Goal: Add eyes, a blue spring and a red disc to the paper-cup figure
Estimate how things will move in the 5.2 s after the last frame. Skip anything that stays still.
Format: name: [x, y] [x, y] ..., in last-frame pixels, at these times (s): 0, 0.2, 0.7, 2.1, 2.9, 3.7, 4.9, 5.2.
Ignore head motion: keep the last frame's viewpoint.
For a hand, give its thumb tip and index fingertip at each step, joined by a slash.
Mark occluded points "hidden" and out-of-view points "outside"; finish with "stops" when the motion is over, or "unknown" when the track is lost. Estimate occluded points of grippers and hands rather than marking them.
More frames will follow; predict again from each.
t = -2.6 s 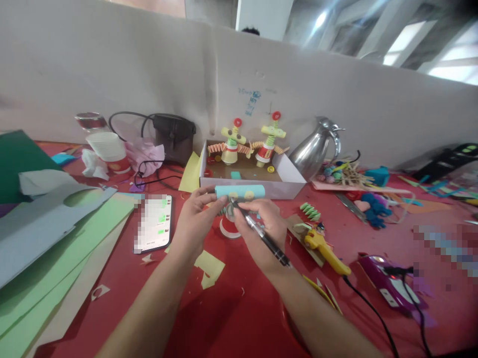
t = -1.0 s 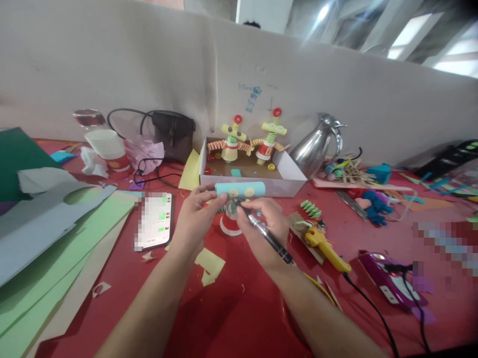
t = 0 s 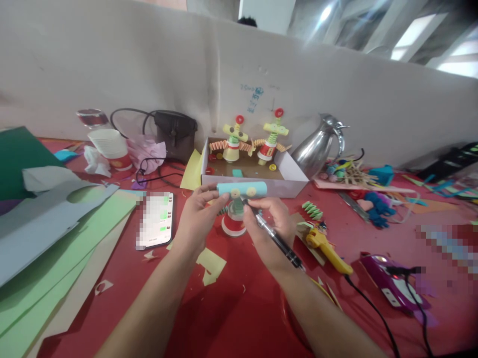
black marker pen: [274, 237] [275, 235] [273, 235] [266, 227] [267, 227] [271, 229] [296, 229] [317, 220]
left hand: [230, 193]/[232, 195] [230, 194]/[233, 194] [229, 195]/[232, 199] [227, 193]/[229, 195] [228, 193]/[230, 193] [229, 194]/[230, 193] [225, 191]/[224, 193] [231, 223]/[222, 223]
right hand: [248, 208]/[250, 206] [247, 208]/[250, 207] [244, 208]/[247, 204] [242, 206]/[243, 201] [243, 206]/[244, 200] [247, 206]/[248, 202] [266, 202]/[267, 200] [284, 194]/[283, 196]

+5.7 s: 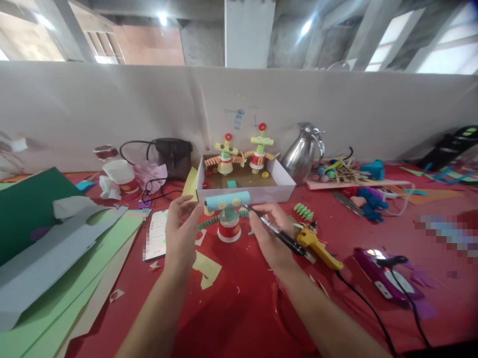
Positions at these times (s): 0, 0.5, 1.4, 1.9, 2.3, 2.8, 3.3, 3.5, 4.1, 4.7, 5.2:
black marker pen: [277, 232] [271, 228] [266, 229] [267, 229] [271, 232] [266, 228] [268, 227] stops
left hand: [203, 203]/[193, 198] [226, 203]/[210, 182] [228, 202]/[223, 192] stops

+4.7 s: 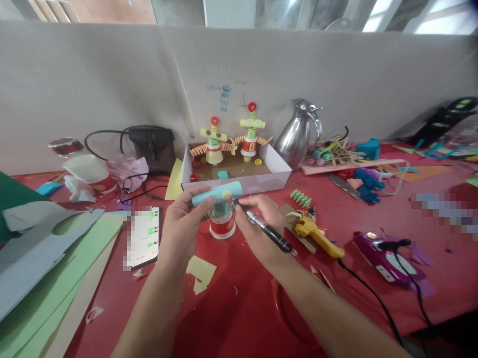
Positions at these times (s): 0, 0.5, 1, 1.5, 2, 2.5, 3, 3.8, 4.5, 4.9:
black marker pen: [264, 226] [265, 228] [262, 226] [262, 227] [267, 229] [272, 235] [261, 290] [239, 273] stops
left hand: [215, 197]/[210, 188] [214, 197]/[210, 188] [214, 197]/[210, 188] [215, 197]/[209, 188] [214, 197]/[210, 188] [187, 197]/[190, 190] [149, 262]/[152, 263] [173, 300]/[170, 279] [154, 260]/[161, 247] [188, 234]/[183, 225]
right hand: [239, 208]/[240, 206] [239, 209]/[240, 207] [236, 208]/[238, 207] [237, 208]/[238, 206] [239, 208]/[240, 207] [243, 211]/[245, 208] [259, 266]/[243, 266] [256, 268]/[241, 258] [256, 247]/[253, 250] [250, 252]/[246, 258]

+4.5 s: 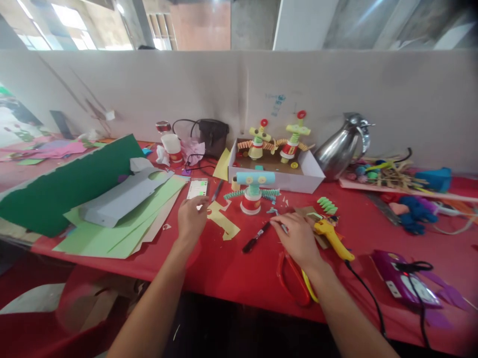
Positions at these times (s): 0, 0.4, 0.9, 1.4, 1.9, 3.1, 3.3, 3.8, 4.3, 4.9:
black marker pen: [256, 238] [256, 238] [256, 238] [256, 238] [256, 238] [266, 266] [285, 263] [299, 193] [294, 202] [290, 202]
paper-cup figure with blue tube head: [252, 192] [252, 192] [254, 189] [250, 188] [251, 189] [251, 189] [251, 189] [250, 187] [250, 183] [250, 182]
left hand: [205, 205]/[210, 200] [229, 196]/[226, 190] [257, 205]/[249, 206] [252, 203]/[245, 199] [250, 238]/[249, 231] [257, 287]/[261, 289] [245, 253]/[244, 237] [238, 168]/[231, 168] [230, 170]/[225, 168] [248, 177]/[239, 160]
right hand: [275, 220]/[271, 223] [269, 222]/[265, 226] [281, 217]/[276, 221] [279, 218]/[274, 221] [293, 269]/[287, 247] [273, 261]/[265, 244] [276, 239]/[273, 227] [277, 173]/[280, 170] [271, 181]/[273, 178] [269, 183]/[271, 179]

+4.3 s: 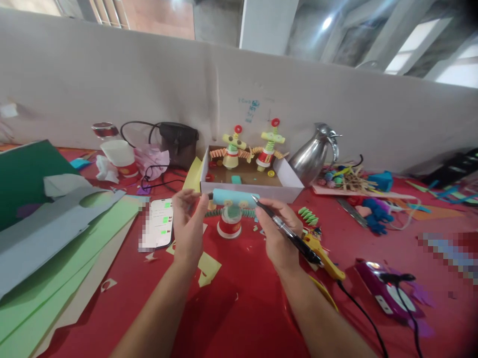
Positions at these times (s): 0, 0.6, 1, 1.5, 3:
black marker pen: [287, 233] [282, 231] [277, 235] [273, 236] [270, 235]
left hand: [204, 196]/[196, 193] [228, 202]/[215, 180] [226, 203]/[226, 192] stops
right hand: [259, 209]/[260, 203] [256, 211]/[257, 205] [253, 211]/[253, 207] stops

